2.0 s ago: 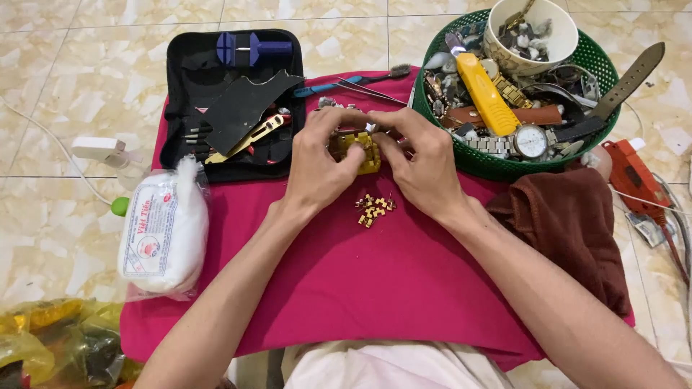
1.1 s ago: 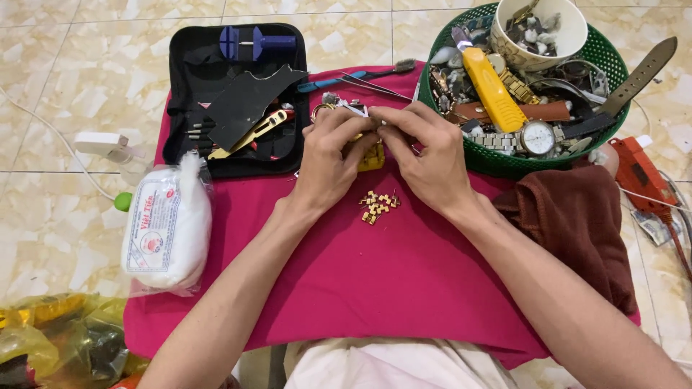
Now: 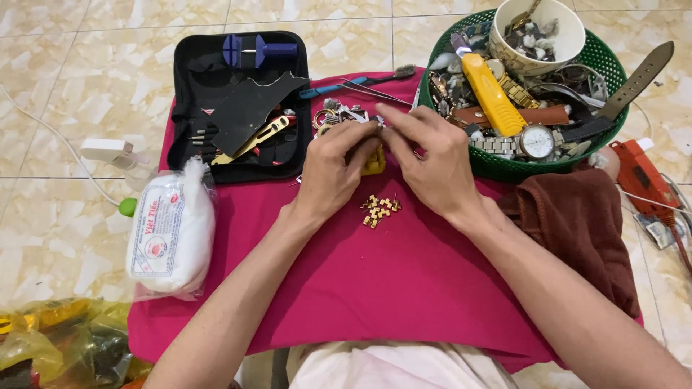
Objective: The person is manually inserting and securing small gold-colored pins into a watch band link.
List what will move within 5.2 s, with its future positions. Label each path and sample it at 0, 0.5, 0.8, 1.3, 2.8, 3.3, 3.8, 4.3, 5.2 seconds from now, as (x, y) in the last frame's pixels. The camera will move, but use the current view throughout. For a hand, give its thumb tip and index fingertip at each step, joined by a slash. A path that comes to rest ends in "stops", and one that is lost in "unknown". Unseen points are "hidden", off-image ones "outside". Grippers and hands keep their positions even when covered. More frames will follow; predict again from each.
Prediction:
small watchmaker's hammer: (398, 132) (404, 132) (416, 131) (415, 135) (422, 137) (416, 137) (424, 133) (436, 121) (443, 121)
right hand: (388, 125)/(374, 108) (416, 142)/(409, 134) (429, 139)/(422, 137) (432, 141)/(422, 141) (441, 143)/(426, 142) (431, 144)/(422, 141) (441, 144)/(425, 141) (450, 132)/(434, 128) (459, 135)/(442, 131)

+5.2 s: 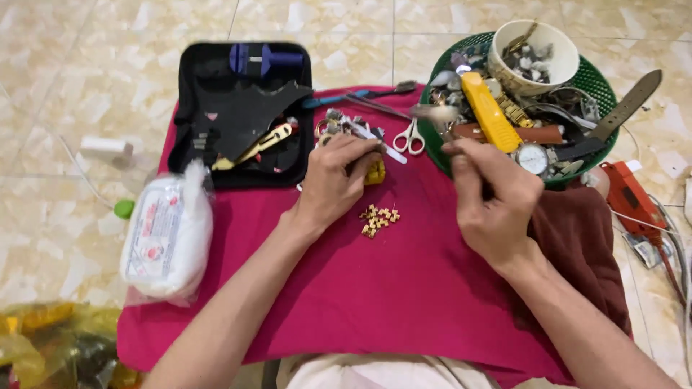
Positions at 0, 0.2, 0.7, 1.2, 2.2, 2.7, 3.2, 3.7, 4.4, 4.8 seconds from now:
small watchmaker's hammer: (447, 136) (436, 143) (413, 154) (426, 146) (414, 154) stops
right hand: (462, 150)/(445, 146) (451, 154)/(436, 153) (429, 161)/(421, 160) (441, 156)/(428, 154) (428, 161)/(419, 164) (429, 159)/(420, 163) (435, 162)/(424, 163) (432, 163)/(419, 153) (435, 166)/(424, 164) (437, 165)/(426, 165)

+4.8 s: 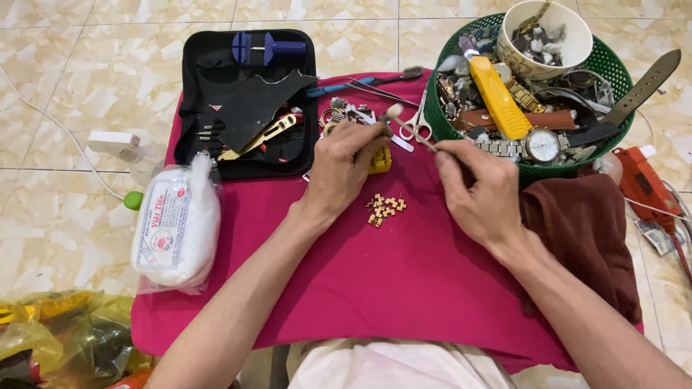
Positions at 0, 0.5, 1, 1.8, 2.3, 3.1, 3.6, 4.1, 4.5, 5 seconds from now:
small watchmaker's hammer: (422, 140) (458, 128) (431, 143) (438, 140) (428, 145) (468, 136) (442, 138) (440, 135) (432, 141) (431, 141)
left hand: (385, 138)/(391, 130) (385, 139)/(395, 132) (385, 139)/(395, 135) (387, 138)/(397, 137) (386, 139)/(392, 140) (385, 137)/(393, 138) (386, 140)/(394, 137) (375, 139)/(382, 132) (374, 144)/(369, 125) (377, 153)/(379, 128)
right hand: (444, 152)/(433, 151) (481, 143)/(464, 152) (454, 151)/(446, 163) (461, 150)/(452, 159) (449, 154)/(444, 162) (493, 146)/(474, 155) (463, 150)/(455, 160) (462, 146)/(453, 157) (455, 149)/(446, 159) (453, 149)/(444, 160)

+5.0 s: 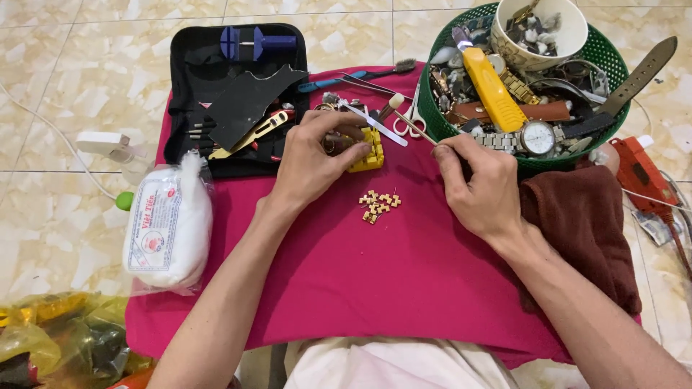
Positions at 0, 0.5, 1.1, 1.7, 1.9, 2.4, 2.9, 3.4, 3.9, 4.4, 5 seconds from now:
small watchmaker's hammer: (423, 135) (423, 136) (421, 136) (422, 131) (410, 139) (417, 134) (405, 139) (408, 139) (412, 132) (430, 121) (427, 121)
left hand: (369, 149)/(370, 123) (351, 146)/(352, 138) (356, 145)/(354, 144) (358, 144)/(363, 139) (355, 147)/(363, 129) (355, 149)/(368, 134) (357, 148)/(364, 137) (365, 142)/(370, 133) stops
right hand: (445, 143)/(437, 154) (444, 143)/(436, 154) (443, 144)/(435, 156) (445, 138)/(433, 145) (434, 149)/(421, 154) (440, 144)/(425, 149) (426, 146)/(417, 148) (429, 146)/(418, 148) (436, 140)/(427, 142) (454, 139)/(441, 146) (454, 136)/(440, 140)

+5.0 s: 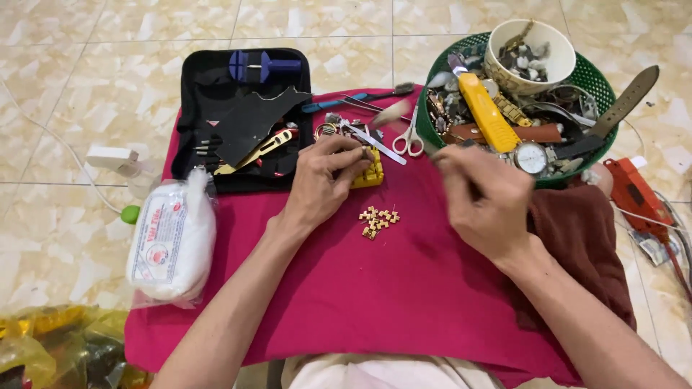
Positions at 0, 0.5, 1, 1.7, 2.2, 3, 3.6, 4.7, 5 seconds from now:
small watchmaker's hammer: (424, 143) (442, 138) (415, 158) (412, 154) (410, 156) (421, 158) (417, 159) (418, 147) (410, 150)
gold link-band watch: hidden hidden hidden hidden (347, 167) (329, 163) (330, 161) hidden hidden
left hand: (368, 159)/(371, 155) (370, 159)/(371, 153) (369, 161)/(369, 156) (367, 161)/(369, 155) (380, 165)/(382, 152) (353, 166)/(351, 147) (353, 152)/(354, 145) (363, 156)/(372, 153) (366, 155)/(375, 156)
right hand: (450, 156)/(437, 160) (464, 149)/(451, 149) (435, 162)/(427, 165) (432, 161)/(425, 164) (430, 163)/(422, 171) (427, 167)/(428, 170) (423, 168)/(424, 172) (439, 161)/(426, 166) (431, 158)/(421, 163)

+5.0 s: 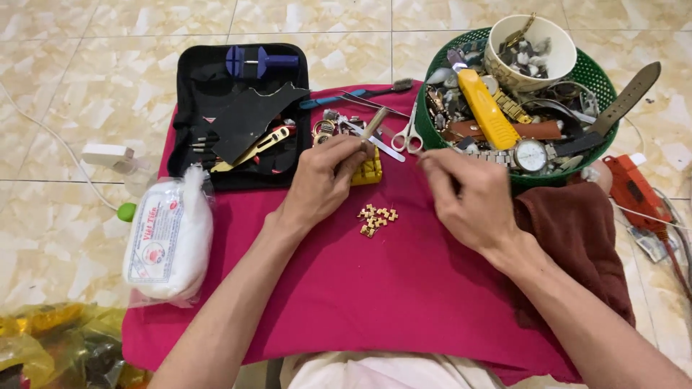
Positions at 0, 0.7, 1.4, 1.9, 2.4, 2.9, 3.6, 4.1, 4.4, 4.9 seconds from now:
small watchmaker's hammer: (409, 147) (414, 141) (420, 141) (410, 150) (408, 156) (430, 127) (401, 162) (411, 146) (417, 146) (417, 152)
right hand: (430, 156)/(419, 161) (440, 155)/(425, 149) (443, 155)/(433, 153) (431, 161)/(423, 155) (425, 162)/(420, 159) (448, 152)/(437, 142) (420, 169)/(410, 168) (435, 158)/(424, 172) stops

